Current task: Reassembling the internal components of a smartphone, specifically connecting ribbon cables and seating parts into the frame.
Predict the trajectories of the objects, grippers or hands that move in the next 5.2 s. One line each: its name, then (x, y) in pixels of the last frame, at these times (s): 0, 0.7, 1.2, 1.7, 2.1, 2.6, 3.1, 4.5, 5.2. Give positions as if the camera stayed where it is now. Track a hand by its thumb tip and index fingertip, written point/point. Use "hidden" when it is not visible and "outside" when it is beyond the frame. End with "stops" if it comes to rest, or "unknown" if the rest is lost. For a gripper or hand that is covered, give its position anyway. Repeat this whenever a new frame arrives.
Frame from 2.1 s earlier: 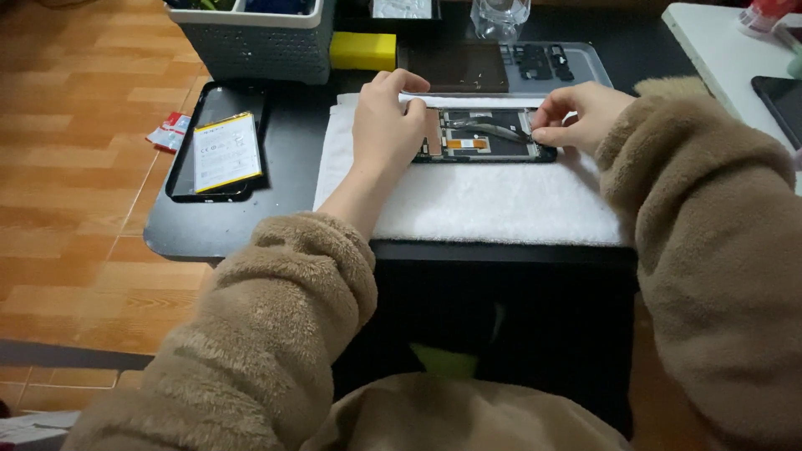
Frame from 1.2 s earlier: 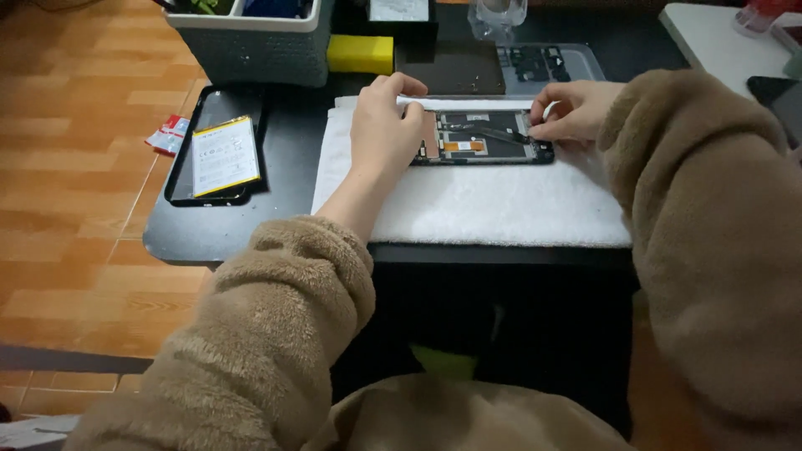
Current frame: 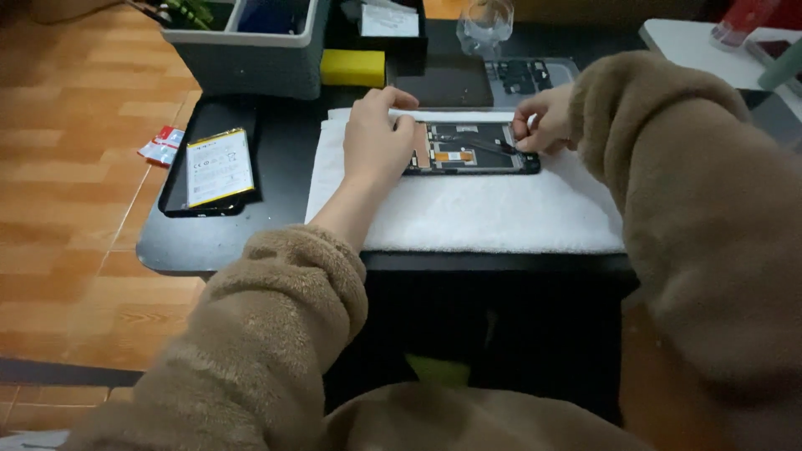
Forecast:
black ribbon flex cable: (476, 143) (481, 139) (512, 142) stops
left hand: (406, 114)/(418, 107) (413, 112)/(423, 99) (518, 168)/(519, 151) (516, 176)/(515, 153) (514, 179)/(510, 154) (515, 180)/(517, 147) (514, 179)/(513, 154) (513, 177)/(514, 154) (514, 177)/(515, 147)

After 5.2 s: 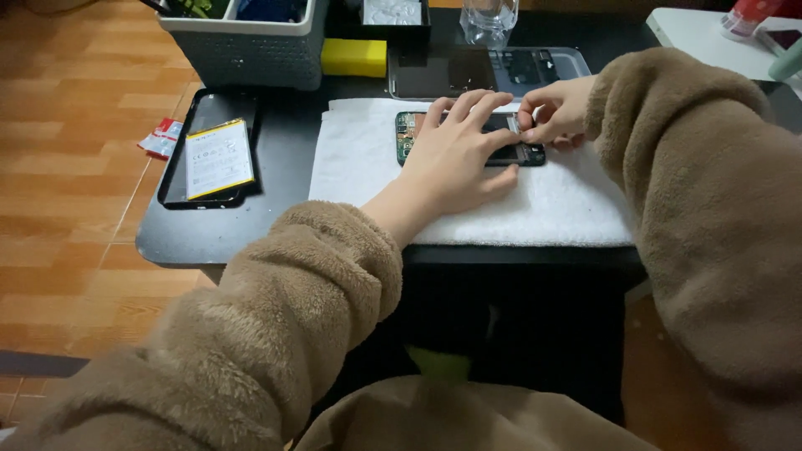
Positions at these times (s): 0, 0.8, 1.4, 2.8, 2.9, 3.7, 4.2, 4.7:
black ribbon flex cable: (515, 139) (516, 139) (515, 140) (516, 138) (517, 137) (515, 139) (479, 129) (486, 134)
left hand: (516, 169)/(518, 139) (516, 171)/(517, 140) (515, 169)/(516, 142) (515, 170)/(515, 143) (516, 171)/(513, 145) (516, 169)/(515, 142) (495, 125)/(494, 107) (455, 92)/(463, 83)

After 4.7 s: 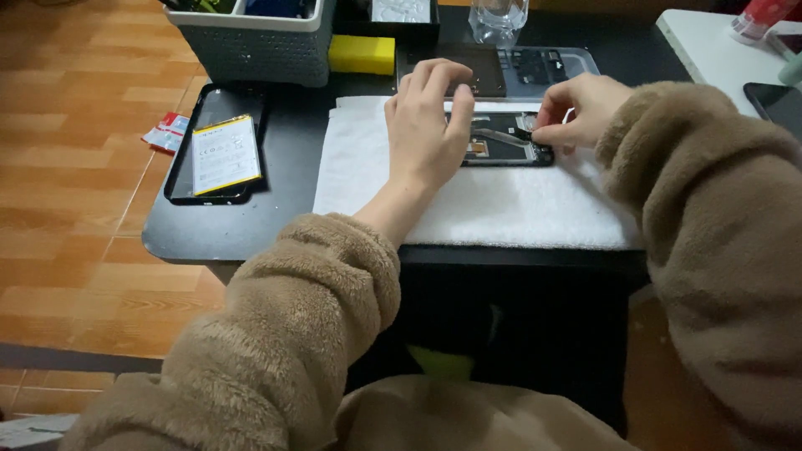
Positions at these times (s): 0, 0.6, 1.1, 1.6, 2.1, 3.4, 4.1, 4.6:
left hand: (464, 90)/(471, 82) (449, 84)/(461, 81) (451, 86)/(465, 84) (468, 102)/(474, 100) (464, 107)/(470, 103) (449, 89)/(465, 96) stops

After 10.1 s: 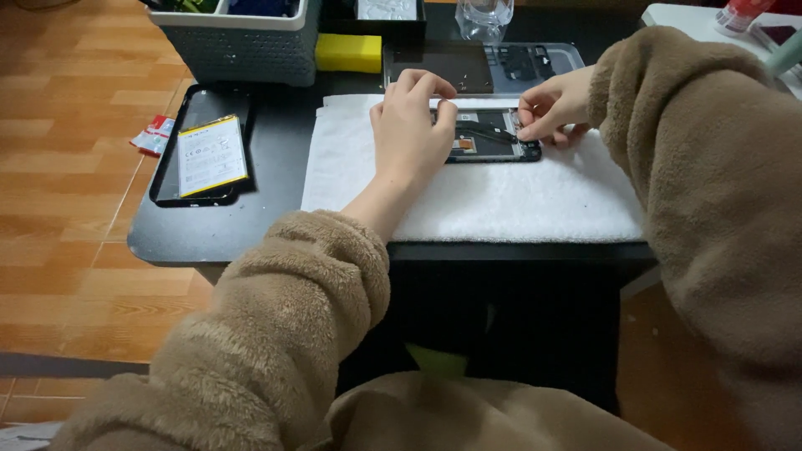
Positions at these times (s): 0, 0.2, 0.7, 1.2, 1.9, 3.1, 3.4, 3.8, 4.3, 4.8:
black ribbon flex cable: (479, 129) (479, 129) (480, 131) (482, 129) (482, 129) (481, 130) (480, 130) (480, 133) (505, 135) (507, 137)
left hand: (446, 103)/(454, 103) (444, 104)/(455, 103) (447, 105)/(455, 104) (444, 104)/(454, 103) (443, 104)/(454, 103) (444, 104)/(453, 103) (444, 106)/(454, 106) (436, 93)/(453, 96) (494, 161)/(505, 142) (507, 161)/(510, 143)

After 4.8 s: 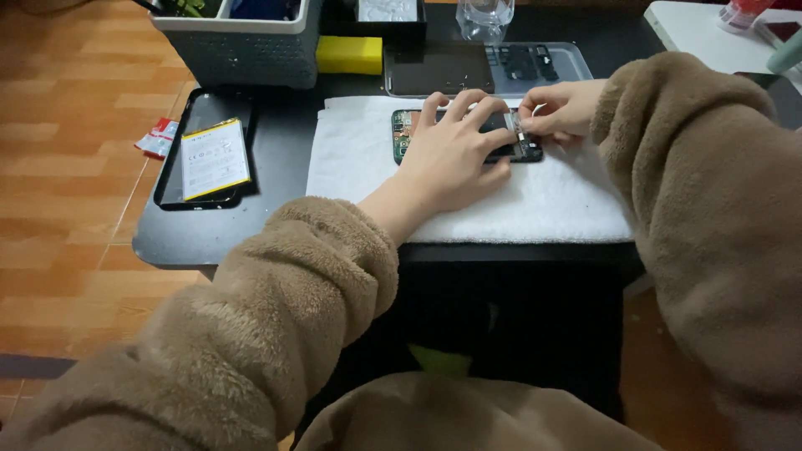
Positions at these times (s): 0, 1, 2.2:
black ribbon flex cable: (509, 135) (478, 131) (473, 131)
left hand: (509, 160)/(512, 142) (438, 107)/(440, 90) (424, 129)/(423, 108)
right hand: (517, 125)/(526, 132) (517, 132)/(520, 131) (514, 141)/(521, 134)

